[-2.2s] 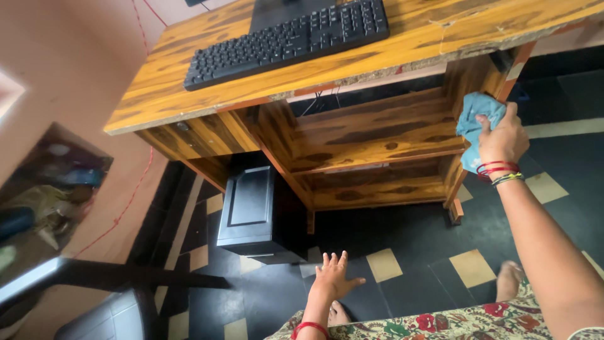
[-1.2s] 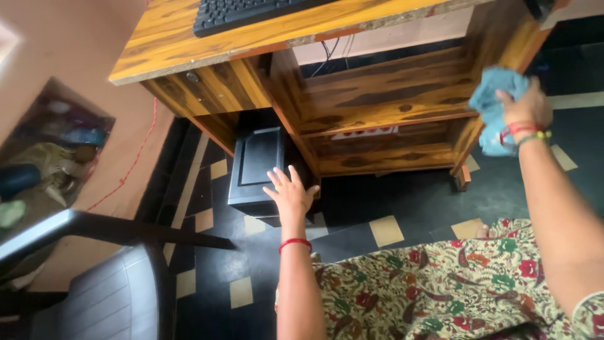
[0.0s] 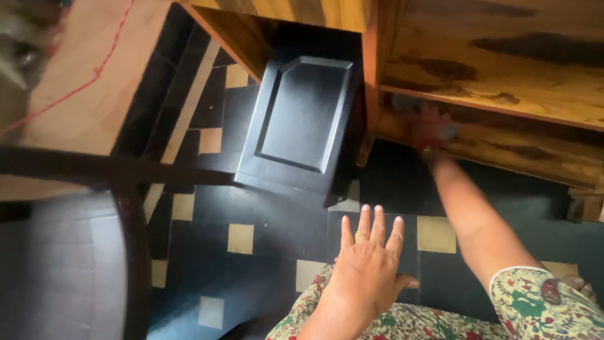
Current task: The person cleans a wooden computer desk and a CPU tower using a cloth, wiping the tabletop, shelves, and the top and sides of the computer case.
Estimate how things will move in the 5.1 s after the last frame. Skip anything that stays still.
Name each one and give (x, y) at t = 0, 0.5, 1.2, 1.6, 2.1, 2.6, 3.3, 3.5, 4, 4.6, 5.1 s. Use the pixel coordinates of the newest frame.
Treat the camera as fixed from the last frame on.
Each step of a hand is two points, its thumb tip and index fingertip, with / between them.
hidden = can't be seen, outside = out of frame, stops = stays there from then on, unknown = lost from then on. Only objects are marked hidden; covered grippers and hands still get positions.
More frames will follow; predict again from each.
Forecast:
light blue cloth: (425, 118) (585, 170) (594, 163) (467, 303) outside hidden outside outside hidden hidden hidden
left hand: (417, 284)/(396, 217) (418, 279)/(397, 210) (417, 267)/(396, 203) (437, 254)/(411, 194) (446, 251)/(417, 188) (430, 280)/(389, 213) (445, 246)/(411, 186) (458, 253)/(424, 187) (447, 271)/(414, 205) (446, 262)/(414, 203) (512, 284)/(479, 213)
right hand: (413, 125)/(409, 106) (548, 140)/(565, 107) (555, 186)/(579, 152) (491, 290)/(456, 283) outside unknown

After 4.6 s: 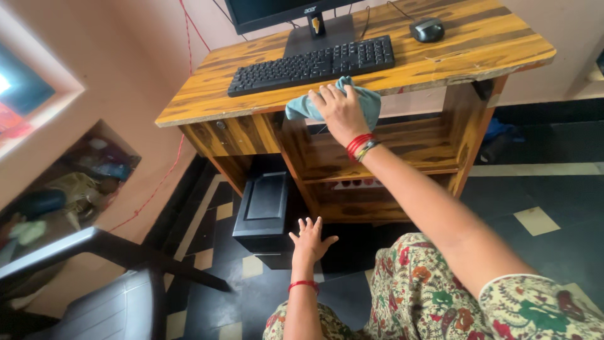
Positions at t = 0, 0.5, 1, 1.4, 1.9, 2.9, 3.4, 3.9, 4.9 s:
light blue cloth: (332, 104) (505, 76) (336, 102) (232, 122) (248, 130) (270, 132) (246, 130) (351, 177) (351, 216)
left hand: (337, 239)/(317, 216) (358, 233)/(338, 207) (313, 208)/(283, 198) (303, 207)/(276, 200) (303, 201)/(276, 193) (302, 202)/(275, 194) (302, 203)/(275, 195) (293, 199)/(274, 193) (233, 119)/(237, 118)
right hand: (328, 100)/(318, 89) (498, 80)/(510, 63) (340, 98)/(334, 91) (224, 116)/(222, 108) (237, 133)/(220, 131) (257, 146)/(240, 145) (221, 139)/(207, 130) (353, 159)/(337, 151) (352, 198)/(352, 198)

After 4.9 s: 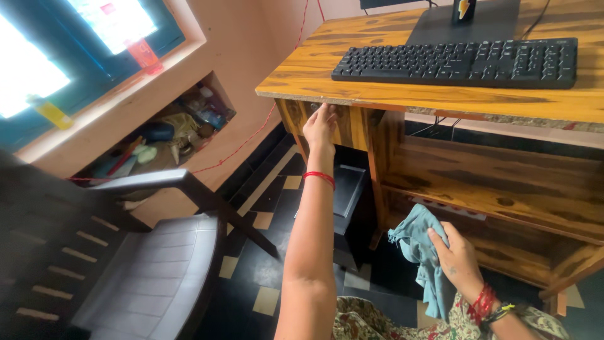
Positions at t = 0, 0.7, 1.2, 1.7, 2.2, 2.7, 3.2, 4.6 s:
light blue cloth: (422, 250) (446, 242) (435, 251) (432, 231) (341, 139) (306, 141) (335, 134) (400, 166)
wooden desk drawer with lock: (332, 125) (325, 126) (311, 140) (311, 139) (303, 136) (323, 126) stops
left hand: (324, 104)/(329, 103) (332, 131)/(336, 141) (329, 154)/(338, 156) (335, 182)/(339, 178) (303, 189)/(312, 184) (234, 207)/(244, 200) (216, 225)/(223, 218) (217, 232)/(220, 226)
right hand: (430, 232)/(429, 230) (462, 228)/(460, 227) (462, 227)/(452, 229) (456, 216)/(455, 205) (316, 144)/(299, 127) (273, 139)/(264, 129) (317, 141)/(301, 122) (398, 162)/(396, 167)

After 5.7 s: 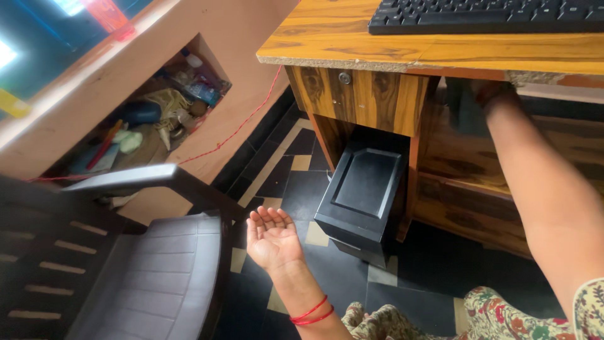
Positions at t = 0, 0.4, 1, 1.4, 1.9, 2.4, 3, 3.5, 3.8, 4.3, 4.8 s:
light blue cloth: (469, 106) (424, 131) (446, 150) (474, 136) outside (561, 179) outside outside outside (594, 199) (453, 164)
left hand: (248, 222)/(253, 215) (240, 224)/(247, 218) (241, 224)/(247, 219) (273, 192)/(290, 182) (365, 183)/(357, 180) (405, 209)/(375, 193) (426, 210)/(394, 193) (421, 212)/(391, 194) (453, 238)/(429, 209) (460, 253)/(427, 213) (455, 244)/(419, 208)
right hand: (466, 56)/(460, 52) (447, 108)/(442, 116) (429, 146)/(433, 146) (438, 134)/(446, 122) (579, 146)/outside (498, 171)/(520, 149) (566, 140)/(589, 127) outside outside (557, 175)/(581, 158) (436, 163)/(441, 146)

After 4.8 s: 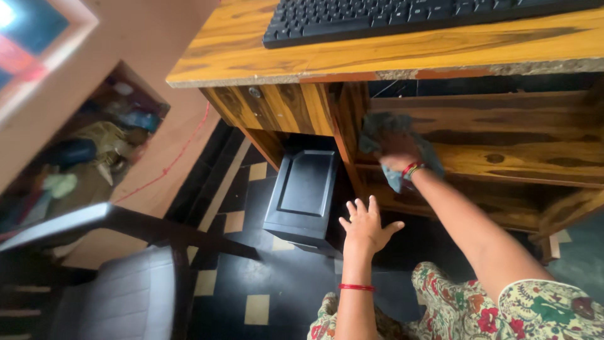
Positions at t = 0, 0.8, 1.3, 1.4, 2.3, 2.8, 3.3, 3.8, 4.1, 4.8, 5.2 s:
light blue cloth: (396, 146) (446, 130) (422, 145) (474, 143) (403, 160) (528, 160) (555, 197) outside outside outside (396, 59)
left hand: (404, 226)/(369, 196) (397, 235)/(367, 202) (399, 230)/(370, 198) (399, 230)/(369, 199) (404, 230)/(374, 197) (396, 231)/(367, 198) (385, 226)/(357, 198) (397, 230)/(368, 200) unknown
right hand: (381, 149)/(383, 131) (423, 114)/(436, 101) (402, 141)/(405, 121) (451, 129)/(462, 109) (384, 171)/(391, 147) (541, 177)/(513, 150) (575, 192)/(574, 174) outside unknown

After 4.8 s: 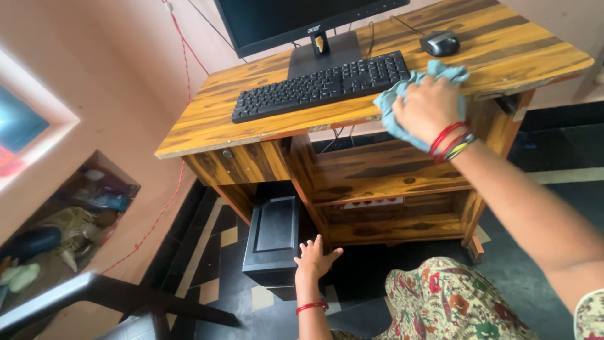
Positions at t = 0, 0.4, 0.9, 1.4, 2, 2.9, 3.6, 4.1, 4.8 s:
light blue cloth: (417, 102) (315, 122) (317, 119) (268, 128) (311, 123) (325, 128) (232, 145) (441, 105) (506, 63)
left hand: (342, 250)/(316, 234) (347, 250)/(321, 234) (340, 251)/(315, 236) (334, 250)/(307, 235) (335, 242)/(312, 227) (323, 237)/(290, 222) (312, 237)/(282, 226) (329, 238)/(303, 222) (421, 150)/(412, 131)
right hand: (397, 99)/(416, 95) (305, 125)/(312, 122) (311, 101)/(318, 99) (238, 128)/(252, 123) (290, 145)/(291, 127) (295, 124)/(311, 126) (213, 144)/(214, 137) (418, 97)/(419, 88) (487, 55)/(492, 54)

